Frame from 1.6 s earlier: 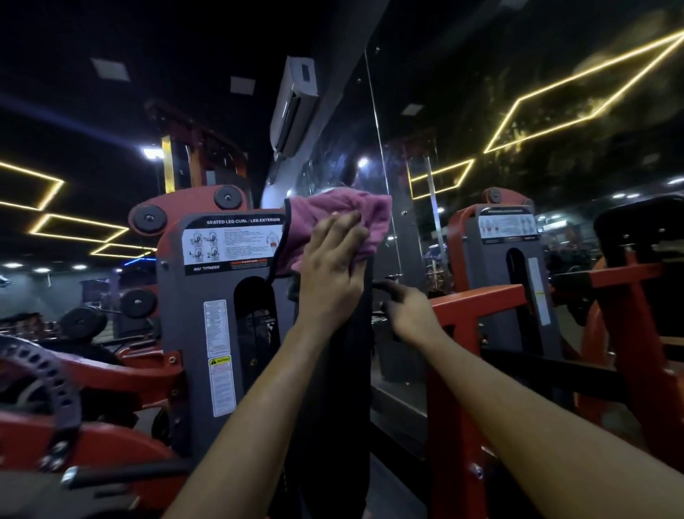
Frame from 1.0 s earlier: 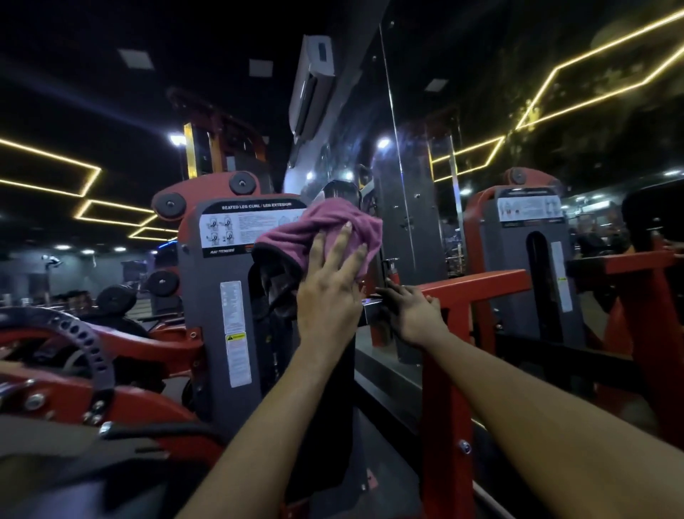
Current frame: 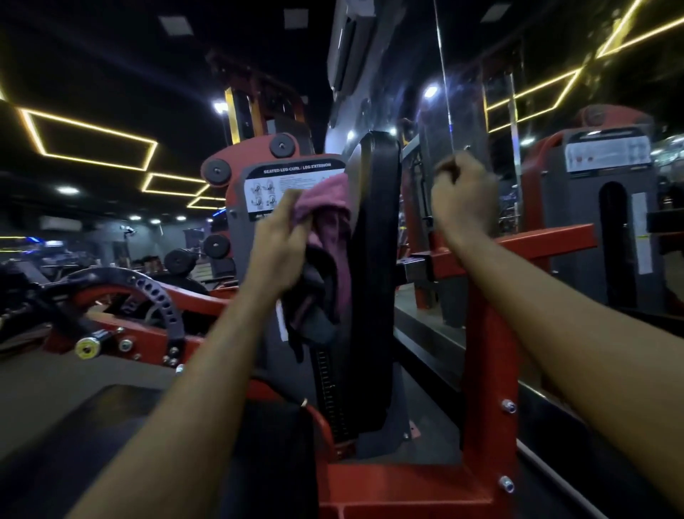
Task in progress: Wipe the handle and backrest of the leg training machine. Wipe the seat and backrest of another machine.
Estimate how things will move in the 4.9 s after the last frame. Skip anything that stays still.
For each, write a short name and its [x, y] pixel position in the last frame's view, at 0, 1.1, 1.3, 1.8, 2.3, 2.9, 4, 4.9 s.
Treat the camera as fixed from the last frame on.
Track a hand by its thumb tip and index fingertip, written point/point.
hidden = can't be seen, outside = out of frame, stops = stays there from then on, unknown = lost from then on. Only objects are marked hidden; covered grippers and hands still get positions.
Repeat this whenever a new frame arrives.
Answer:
pink and grey cleaning cloth: [326, 246] [212, 68] [182, 62] [83, 104] outside hidden hidden hidden
left hand: [307, 214]/[319, 203] [161, 71]/[160, 63] [142, 49]/[135, 34] [65, 81]/[73, 77] outside outside unknown
right hand: [448, 170]/[437, 168] [233, 42]/[249, 43] [229, 55]/[236, 56] [160, 103]/[157, 79] [15, 36]/[17, 12] unknown

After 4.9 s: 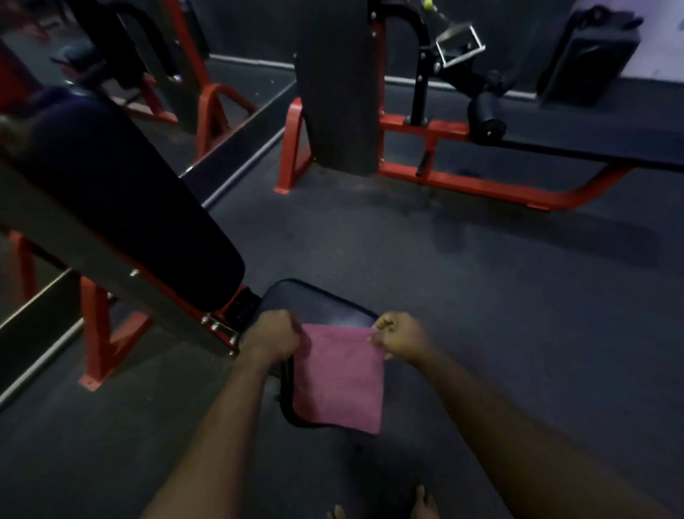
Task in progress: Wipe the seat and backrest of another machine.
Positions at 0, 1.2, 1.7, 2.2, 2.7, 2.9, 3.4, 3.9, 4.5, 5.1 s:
pink and grey cleaning cloth: [337, 377] [350, 323] [349, 330] [338, 335] [334, 330] [333, 327] [329, 321] [318, 314] [309, 338] [280, 352]
left hand: [296, 332]/[294, 328] [380, 308]/[374, 297] [378, 315]/[372, 299] [366, 321]/[364, 303] [362, 317]/[361, 301] [364, 317]/[359, 296] [359, 306]/[352, 294] [342, 295]/[334, 286] [336, 316]/[321, 301] [295, 325]/[270, 320]
right hand: [371, 346]/[372, 340] [386, 329]/[381, 319] [387, 330]/[380, 319] [387, 332]/[383, 321] [389, 329]/[385, 322] [388, 328]/[382, 321] [388, 324]/[382, 326] [383, 315]/[378, 323] [383, 315]/[381, 323] [381, 316]/[385, 321]

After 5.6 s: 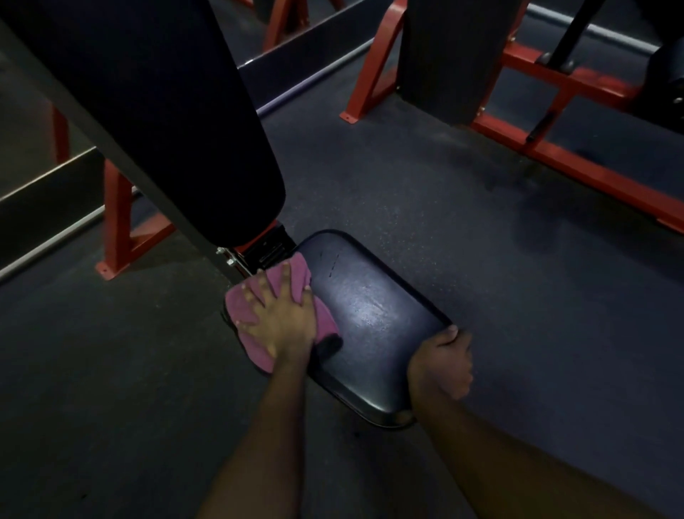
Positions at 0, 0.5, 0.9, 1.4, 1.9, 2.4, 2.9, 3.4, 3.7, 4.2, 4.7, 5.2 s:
pink and grey cleaning cloth: [280, 314] [310, 340] [345, 373] [321, 332] [323, 262] [332, 281] [290, 289] [334, 282] [337, 328] [330, 378] [329, 374] [293, 342]
left hand: [308, 287]/[283, 267] [339, 314]/[311, 289] [378, 366]/[350, 330] [362, 320]/[348, 285] [364, 252]/[360, 230] [373, 285]/[381, 257] [322, 278]/[312, 244] [374, 274]/[376, 248] [375, 332]/[383, 295] [325, 364]/[280, 354] [323, 358]/[281, 352] [294, 327]/[257, 322]

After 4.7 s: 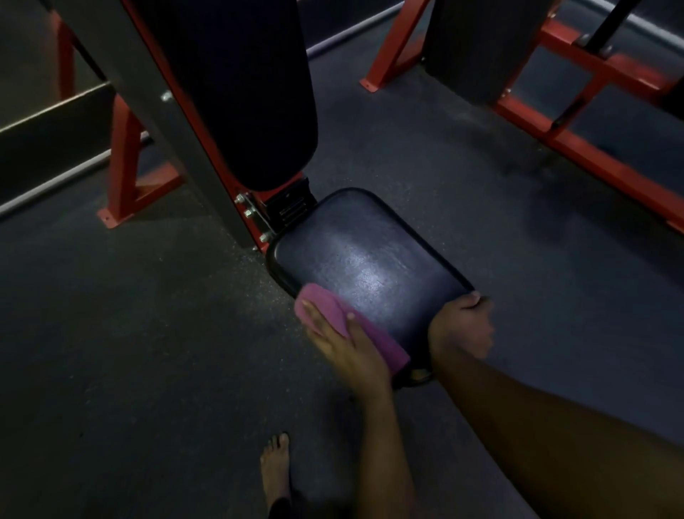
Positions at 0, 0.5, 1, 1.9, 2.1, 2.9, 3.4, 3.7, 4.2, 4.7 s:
pink and grey cleaning cloth: [351, 326] [315, 293] [295, 276] [309, 223] [315, 218] [335, 210] [367, 203] [378, 223] [406, 251] [442, 278]
left hand: [346, 310]/[304, 301] [318, 278]/[280, 270] [280, 247]/[264, 235] [336, 204]/[342, 191] [344, 212]/[328, 183] [358, 192]/[349, 177] [401, 198]/[396, 201] [416, 228]/[413, 222] [445, 265]/[452, 254] [458, 312]/[497, 295]
right hand: [481, 294]/[478, 305] [480, 295]/[478, 304] [480, 295]/[475, 305] [466, 315]/[462, 341] [467, 318]/[462, 342] [468, 321]/[458, 343] [468, 318]/[459, 342] [469, 320]/[459, 340] [476, 329]/[462, 341] [554, 368]/[543, 352]

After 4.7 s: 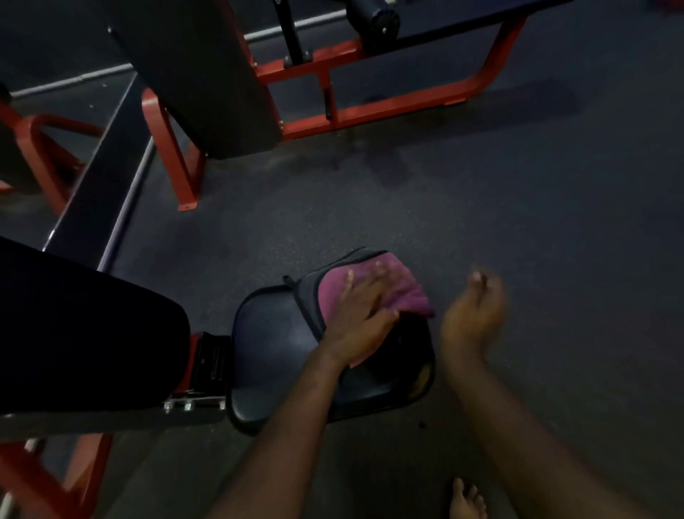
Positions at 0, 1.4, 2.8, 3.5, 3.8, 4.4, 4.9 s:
pink and grey cleaning cloth: [361, 300] [410, 363] [407, 400] [38, 423] outside outside outside
left hand: [394, 310]/[403, 271] [299, 299]/[291, 282] [308, 402]/[342, 324] outside outside unknown
right hand: [479, 277]/[465, 271] [400, 340]/[434, 335] [392, 334]/[420, 353] outside/[206, 350] [104, 292]/[104, 293] outside unknown

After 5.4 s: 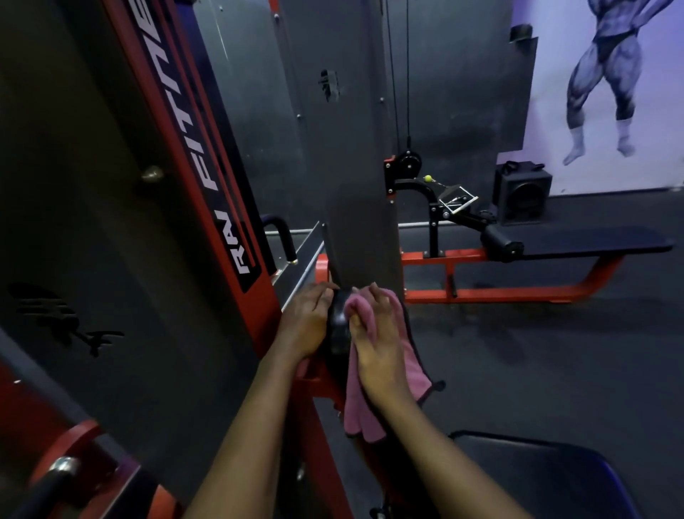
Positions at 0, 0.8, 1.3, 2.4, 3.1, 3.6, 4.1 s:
pink and grey cleaning cloth: [383, 364] [377, 363] [382, 365] [390, 364] [401, 368] [401, 369] [406, 388]
right hand: [353, 316]/[362, 287] [350, 311]/[359, 288] [361, 314]/[365, 291] [375, 304]/[374, 289] [380, 316]/[378, 298] [379, 321]/[381, 300] [382, 343]/[383, 318]

